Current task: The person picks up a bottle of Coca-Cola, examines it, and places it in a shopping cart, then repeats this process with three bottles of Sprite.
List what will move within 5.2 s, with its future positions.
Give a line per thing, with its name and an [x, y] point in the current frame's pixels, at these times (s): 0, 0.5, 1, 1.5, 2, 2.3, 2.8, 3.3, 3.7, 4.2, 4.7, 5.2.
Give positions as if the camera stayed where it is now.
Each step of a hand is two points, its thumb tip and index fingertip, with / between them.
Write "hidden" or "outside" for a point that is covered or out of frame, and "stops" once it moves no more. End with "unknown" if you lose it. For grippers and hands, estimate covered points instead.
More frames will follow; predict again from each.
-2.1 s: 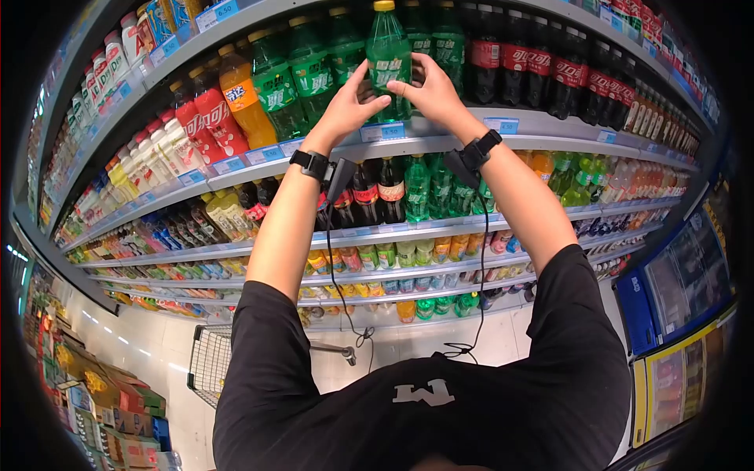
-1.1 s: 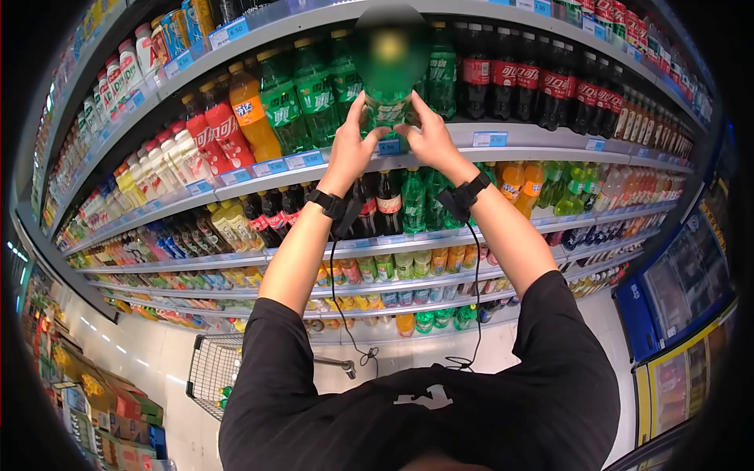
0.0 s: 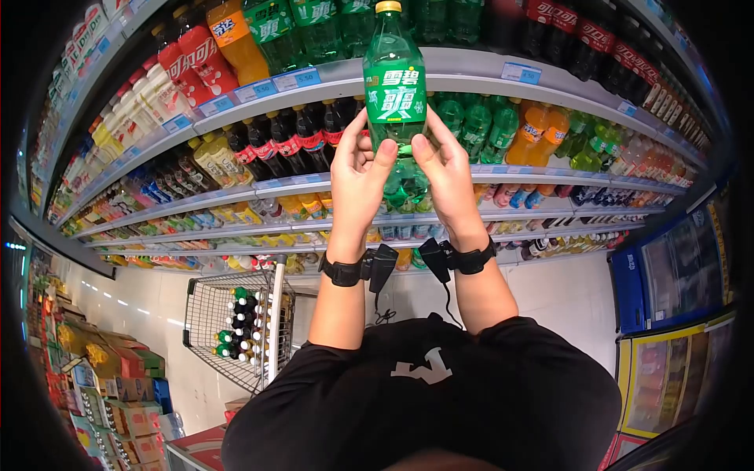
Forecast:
green Sprite bottle with white lettering: [396, 100] [390, 99] [397, 100] [381, 108] [395, 111] [388, 113] [385, 115] [379, 119] [375, 119] [367, 118] [372, 121] [381, 121]
left hand: [396, 140]/[367, 110] [391, 141]/[362, 110] [380, 140]/[370, 113] [370, 142]/[377, 120] [389, 154]/[388, 129] [386, 157]/[384, 132] [362, 155]/[366, 136] [379, 159]/[370, 134] [372, 159]/[364, 136] [367, 153]/[352, 128] [367, 156]/[354, 133] [379, 153]/[365, 129]
right hand: [411, 136]/[421, 102] [409, 137]/[414, 105] [397, 147]/[418, 106] [415, 139]/[420, 102] [408, 154]/[399, 123] [402, 158]/[396, 123] [419, 144]/[403, 118] unknown

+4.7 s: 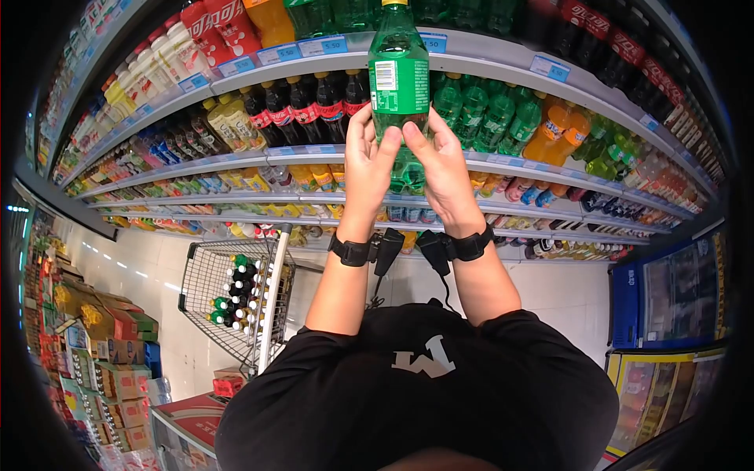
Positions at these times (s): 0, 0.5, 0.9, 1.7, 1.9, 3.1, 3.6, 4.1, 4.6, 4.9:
green Sprite bottle with white lettering: [399, 92] [406, 93] [421, 100] [368, 135] [342, 147] [144, 262] [153, 264] [178, 272] [214, 284] [224, 288]
left hand: [391, 126]/[379, 102] [403, 124]/[390, 100] [432, 130]/[425, 109] [379, 170]/[357, 151] [336, 184]/[336, 163] [162, 279]/[139, 263] [167, 268]/[148, 258] [187, 273]/[174, 270] [217, 286]/[206, 284] [224, 292]/[214, 288]
right hand: [406, 123]/[402, 100] [422, 126]/[432, 93] [454, 135]/[455, 98] [401, 163]/[397, 120] [360, 181]/[351, 128] [122, 272]/[110, 236] [146, 267]/[131, 252] [175, 270]/[162, 265] [212, 285]/[204, 281] [222, 290]/[213, 286]

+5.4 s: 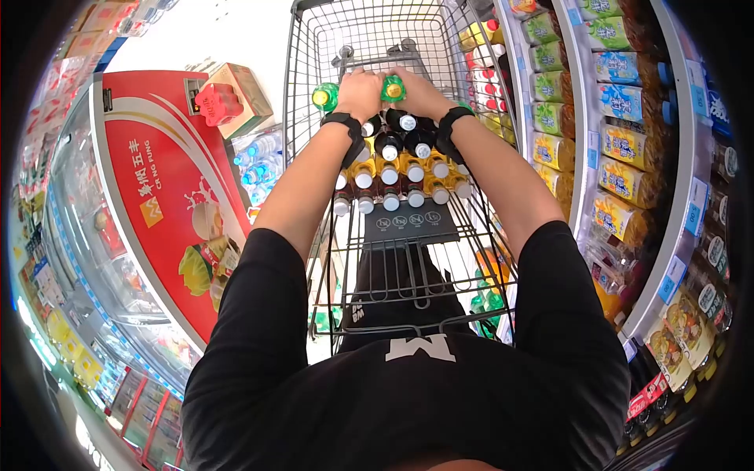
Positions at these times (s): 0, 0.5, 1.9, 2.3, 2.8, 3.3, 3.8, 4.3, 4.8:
green Sprite bottle with white lettering: [392, 91] [415, 92] stops
metal shopping cart: [395, 155] [395, 155] [416, 281] [430, 310] [475, 415] outside stops
left hand: [385, 103]/[384, 76] [340, 104]/[334, 79] [297, 320]/[291, 303] [284, 283]/[280, 272] [309, 364]/[296, 358] [522, 434]/[530, 429] unknown
right hand: [392, 105]/[390, 76] [430, 108]/[428, 82] [536, 321]/[545, 307] [535, 324]/[537, 315] [528, 346]/[540, 320] [540, 409]/[548, 396] outside unknown

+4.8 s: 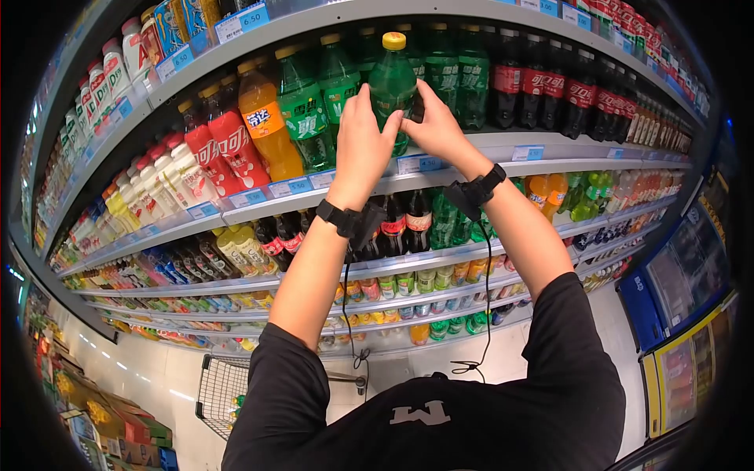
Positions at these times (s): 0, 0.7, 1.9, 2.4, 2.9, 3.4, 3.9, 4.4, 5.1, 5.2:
green Sprite bottle with black lettering: [392, 92] [400, 99] [382, 208] [390, 201] [384, 203] [390, 205] [379, 206] [364, 209] [350, 209] [347, 208]
left hand: [399, 113]/[364, 85] [396, 129]/[365, 82] [376, 241]/[359, 218] [382, 245]/[366, 215] [387, 251]/[365, 219] [391, 251]/[372, 222] [376, 250]/[368, 226] [355, 250]/[361, 230] [335, 250]/[340, 237] [340, 254]/[340, 234]
right hand: [395, 120]/[406, 81] [398, 134]/[412, 89] [397, 237]/[395, 210] [404, 231]/[401, 204] [403, 233]/[401, 203] [399, 236]/[392, 213] [386, 242]/[397, 203] [377, 243]/[388, 204] [357, 247]/[357, 215] [354, 248]/[359, 212]

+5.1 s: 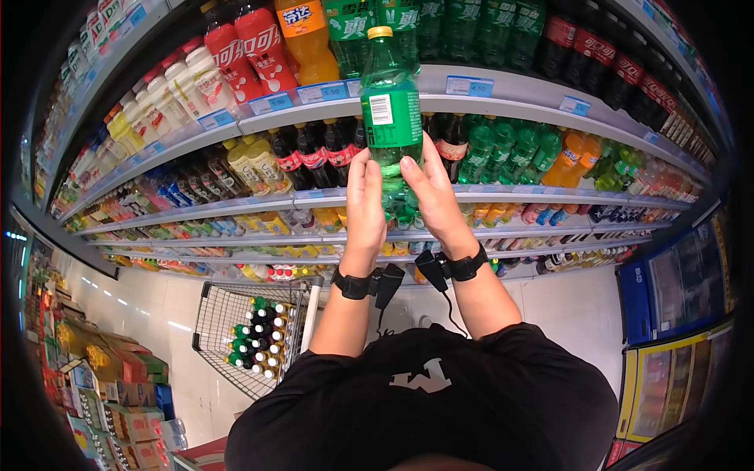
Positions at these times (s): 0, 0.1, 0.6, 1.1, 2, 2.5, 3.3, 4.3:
green Sprite bottle with black lettering: [392, 120] [389, 118] [372, 117] [359, 119] [324, 145] [264, 218] [180, 332] [165, 322]
left hand: [374, 160]/[377, 148] [380, 164]/[379, 144] [356, 163]/[371, 144] [357, 163]/[355, 149] [336, 184]/[308, 169] [288, 247]/[268, 235] [216, 352]/[173, 348] [173, 325]/[151, 314]
right hand: [403, 158]/[402, 125] [399, 158]/[404, 123] [401, 149]/[394, 115] [384, 155]/[382, 117] [364, 164]/[347, 130] [296, 238]/[277, 193] [198, 359]/[175, 319] [169, 328]/[148, 313]

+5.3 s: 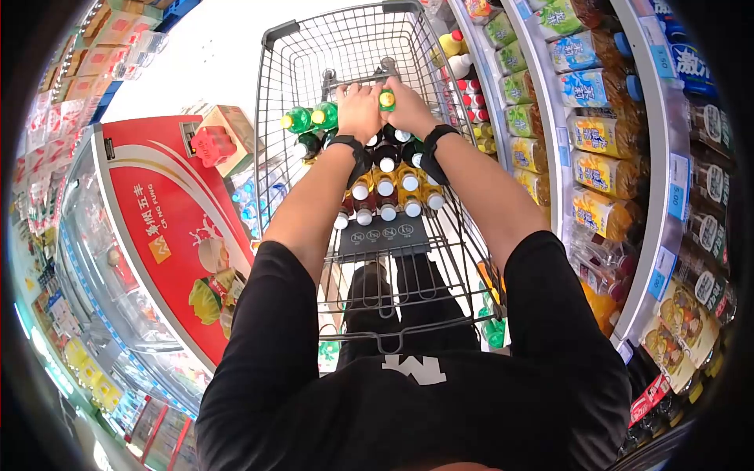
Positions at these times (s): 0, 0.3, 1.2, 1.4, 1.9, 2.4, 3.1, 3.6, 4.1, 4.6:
metal shopping cart: [371, 171] [371, 171] [371, 171] [371, 171] [371, 171] [352, 211] [358, 206] [373, 205] [363, 171] [357, 147]
left hand: [381, 113]/[380, 83] [384, 121]/[377, 91] [295, 145]/[291, 137] [282, 165]/[279, 160] [231, 285]/[225, 275] [275, 363]/[269, 348] [265, 338]/[260, 324] [250, 330]/[254, 329] [234, 304]/[237, 304] [226, 278]/[218, 267]
right hand: [382, 109]/[387, 89] [383, 111]/[386, 92] [397, 114]/[392, 86] [403, 114]/[398, 87] [412, 134]/[419, 109] [513, 327]/[532, 310] [507, 336]/[525, 317] [492, 337]/[519, 306] [491, 309]/[519, 278] [498, 298]/[518, 265]

